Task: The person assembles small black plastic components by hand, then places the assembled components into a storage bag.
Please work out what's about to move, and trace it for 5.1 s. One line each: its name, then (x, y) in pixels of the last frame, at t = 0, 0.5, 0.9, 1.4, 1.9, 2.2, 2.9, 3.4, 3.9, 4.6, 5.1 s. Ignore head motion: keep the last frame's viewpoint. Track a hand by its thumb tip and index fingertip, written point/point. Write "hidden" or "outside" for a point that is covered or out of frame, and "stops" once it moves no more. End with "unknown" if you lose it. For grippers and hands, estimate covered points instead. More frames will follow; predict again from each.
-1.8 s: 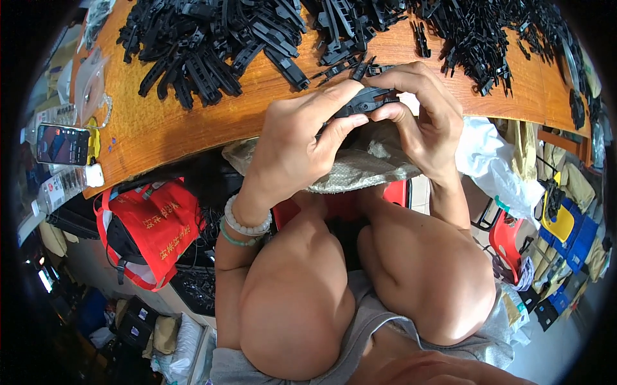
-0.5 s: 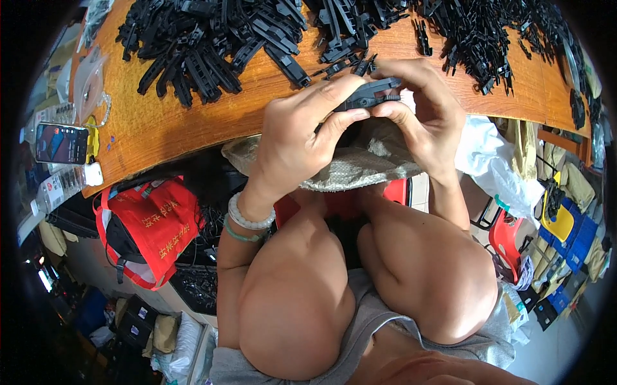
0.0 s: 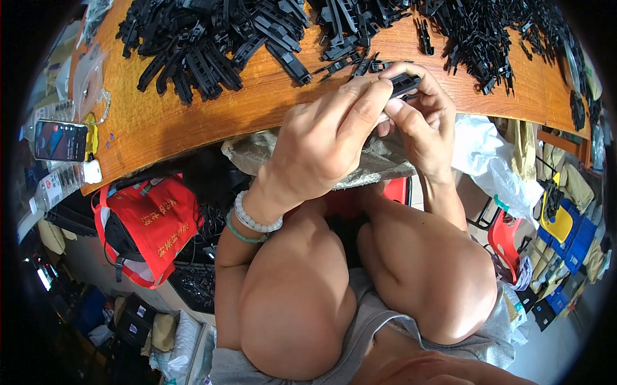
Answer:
black plastic housing: (289, 64) (289, 64) (300, 81) (362, 80) (368, 94) (373, 96) hidden hidden hidden hidden hidden
small black plastic lever: (384, 65) (384, 65) (403, 64) (377, 97) (383, 105) (388, 102) hidden hidden hidden hidden hidden
black plastic housing: hidden hidden hidden hidden hidden hidden hidden (336, 41) (355, 82) (360, 91) (369, 90)
small black plastic lever: (362, 67) (362, 67) (362, 67) (362, 67) (362, 67) (362, 67) (362, 67) (368, 84) (360, 95) (376, 99) (390, 94)
left hand: (370, 110)/(384, 77) (291, 54)/(276, 56) (294, 63)/(292, 68) (356, 87)/(361, 73) (364, 114)/(367, 82) (368, 110)/(370, 81) (285, 59)/(298, 43) (327, 54)/(322, 48) (364, 106)/(356, 67) (361, 112)/(359, 82) (368, 112)/(362, 79)
right hand: (384, 103)/(379, 70) (390, 100)/(389, 86) (403, 73)/(408, 65) (379, 100)/(376, 88) (383, 101)/(386, 71) (385, 100)/(389, 78) (376, 75)/(373, 66) (391, 81)/(386, 72) (374, 94)/(377, 81) (374, 100)/(371, 71) (377, 94)/(378, 72)

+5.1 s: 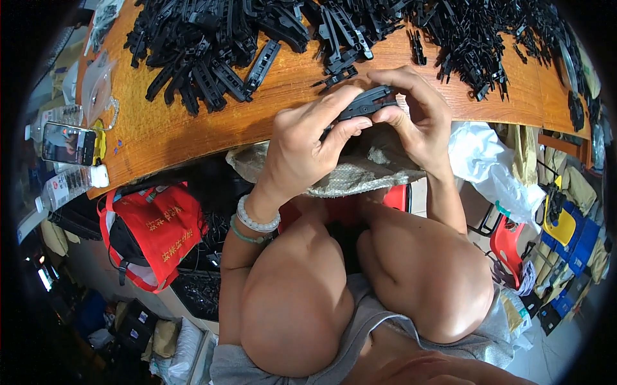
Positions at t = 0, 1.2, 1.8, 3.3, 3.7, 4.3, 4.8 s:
black plastic housing: (262, 65) (336, 82) (347, 101) hidden hidden hidden hidden
small black plastic lever: (336, 78) (358, 100) (342, 137) hidden hidden hidden hidden
black plastic housing: hidden hidden hidden hidden hidden (310, 49) (322, 70)
left hand: (363, 122)/(357, 91) (330, 82)/(331, 66) (340, 102)/(355, 87) (347, 103)/(341, 95) (328, 50)/(336, 36) (315, 68)/(303, 62) (312, 78)/(309, 70)
right hand: (372, 105)/(372, 83) (374, 107)/(367, 92) (363, 129)/(354, 122) (367, 134)/(366, 112) (373, 54)/(361, 37) (369, 78)/(367, 62) (411, 48)/(419, 44)

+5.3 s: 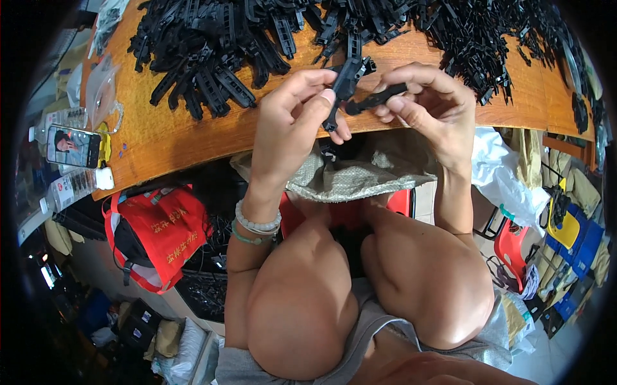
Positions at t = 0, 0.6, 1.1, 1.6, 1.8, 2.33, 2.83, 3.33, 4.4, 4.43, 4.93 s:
black plastic housing: (341, 89) (359, 101) (364, 108) hidden hidden hidden hidden hidden hidden hidden hidden
small black plastic lever: (377, 98) (377, 113) (382, 110) hidden hidden hidden hidden hidden hidden hidden hidden
black plastic housing: (354, 46) (354, 46) (354, 46) (356, 47) (357, 47) (369, 62) (364, 81) (379, 98) hidden hidden hidden
small black plastic lever: (365, 67) (365, 67) (365, 67) (357, 80) (367, 83) (428, 39) (381, 89) (394, 103) hidden hidden hidden
black plastic housing: (330, 74) (330, 74) (330, 74) (330, 74) (330, 74) (330, 74) (330, 74) (330, 74) (342, 67) (344, 67) (367, 90)
small black plastic lever: hidden hidden hidden hidden hidden hidden hidden hidden (426, 52) (424, 55) (386, 101)
left hand: (325, 88)/(332, 79) (360, 124)/(352, 92) (365, 130)/(360, 103) (342, 59)/(356, 46) (337, 59)/(357, 50) (359, 62)/(366, 56) (362, 98)/(361, 74) (373, 114)/(373, 85) (339, 82)/(330, 76) (340, 82)/(331, 75) (374, 105)/(373, 86)
right hand: (389, 102)/(385, 68) (378, 110)/(377, 83) (377, 116)/(377, 94) (369, 82)/(367, 66) (375, 83)/(374, 67) (421, 61)/(422, 41) (390, 98)/(389, 80) (385, 108)/(389, 83) (417, 61)/(413, 50) (421, 65)/(417, 53) (385, 110)/(389, 95)

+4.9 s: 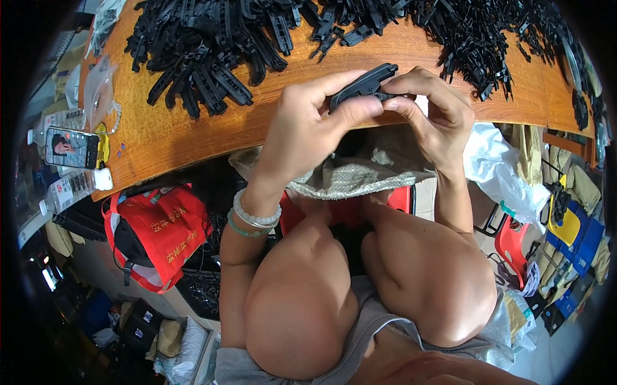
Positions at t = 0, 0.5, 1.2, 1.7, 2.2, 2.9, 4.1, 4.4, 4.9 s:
black plastic housing: (363, 86) (368, 99) (371, 103) (373, 100) hidden hidden hidden hidden hidden
small black plastic lever: (384, 96) (381, 112) (386, 107) (389, 101) hidden hidden hidden hidden hidden
black plastic housing: hidden hidden hidden hidden hidden (335, 58) (372, 101) (367, 100) hidden
small black plastic lever: (326, 43) (326, 43) (326, 43) (326, 43) (320, 52) (388, 87) (389, 106) (386, 103) hidden
left hand: (372, 101)/(370, 82) (368, 120)/(368, 87) (371, 121)/(369, 91) (372, 125)/(364, 90) (295, 35)/(300, 30) (339, 66)/(329, 67) (370, 119)/(368, 91) (369, 118)/(367, 95) (382, 96)/(381, 81)
right hand: (382, 106)/(386, 91) (380, 119)/(377, 77) (380, 113)/(380, 86) (381, 105)/(381, 87) (329, 67)/(329, 52) (394, 85)/(391, 75) (383, 108)/(383, 85) (380, 110)/(381, 91) outside

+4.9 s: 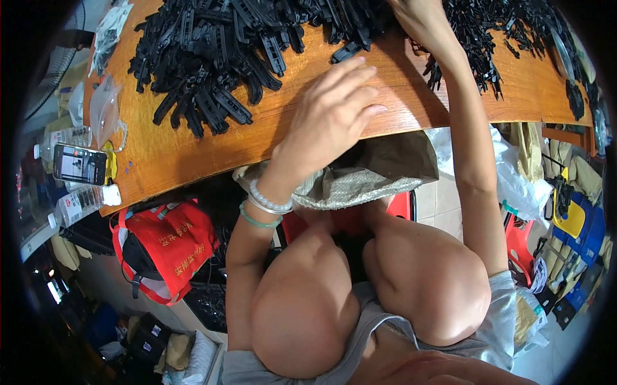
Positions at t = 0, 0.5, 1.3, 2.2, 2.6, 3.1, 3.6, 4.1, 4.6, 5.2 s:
bunch of black plastic parts: (371, 12) (323, 53) (343, 58) stops
black plastic housing: hidden hidden (301, 61) (339, 83) (351, 92) (364, 110) hidden hidden hidden hidden
small black plastic lever: hidden hidden (399, 45) (361, 103) (367, 102) (380, 108) hidden hidden hidden hidden
black plastic housing: hidden hidden hidden hidden hidden hidden hidden hidden (321, 71) (353, 84)
small black plastic lever: hidden hidden hidden hidden hidden hidden hidden hidden (384, 78) (359, 103)
left hand: (367, 108)/(365, 94) (345, 120)/(345, 99) (298, 72)/(290, 53) (324, 87)/(335, 77) (354, 114)/(345, 91) (364, 125)/(357, 100) (307, 72)/(309, 60) (321, 76)/(329, 59) (310, 71)/(315, 64) (348, 90)/(352, 80)
right hand: outside (318, 42)/(319, 27) (400, 46)/(408, 34) (379, 94)/(373, 82) (375, 103)/(373, 79) (370, 116)/(373, 94) (374, 124)/(370, 117) (397, 72)/(396, 52) (405, 76)/(398, 65) (376, 104)/(368, 94)

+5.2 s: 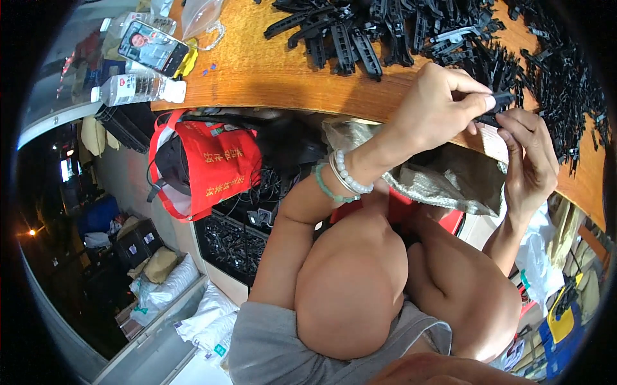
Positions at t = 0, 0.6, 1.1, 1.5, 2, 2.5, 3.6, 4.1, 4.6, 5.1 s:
black plastic housing: (495, 101) (478, 113) (484, 125) (483, 126) hidden hidden hidden hidden hidden hidden
small black plastic lever: (493, 119) (481, 125) (491, 137) (493, 136) hidden hidden hidden hidden hidden hidden
black plastic housing: hidden hidden hidden hidden hidden (439, 35) (489, 98) (494, 111) (497, 122) hidden
small black plastic lever: hidden hidden hidden hidden hidden (515, 58) (506, 115) (504, 129) (510, 129) hidden
left hand: (491, 104)/(493, 97) (475, 132)/(479, 103) (476, 140)/(482, 113) (472, 142)/(477, 118) (459, 39)/(450, 23) (445, 49)/(441, 35) (480, 90)/(488, 90) (486, 126)/(490, 97) (490, 132)/(496, 108) (446, 91)/(452, 82)
right hand: (503, 129)/(505, 117) (494, 133)/(498, 116) (493, 138)/(498, 113) (490, 135)/(496, 117) (511, 78)/(508, 69) (513, 63)/(517, 61) (508, 123)/(512, 105) (503, 124)/(517, 99) (496, 128)/(506, 113) (502, 129)/(500, 119)

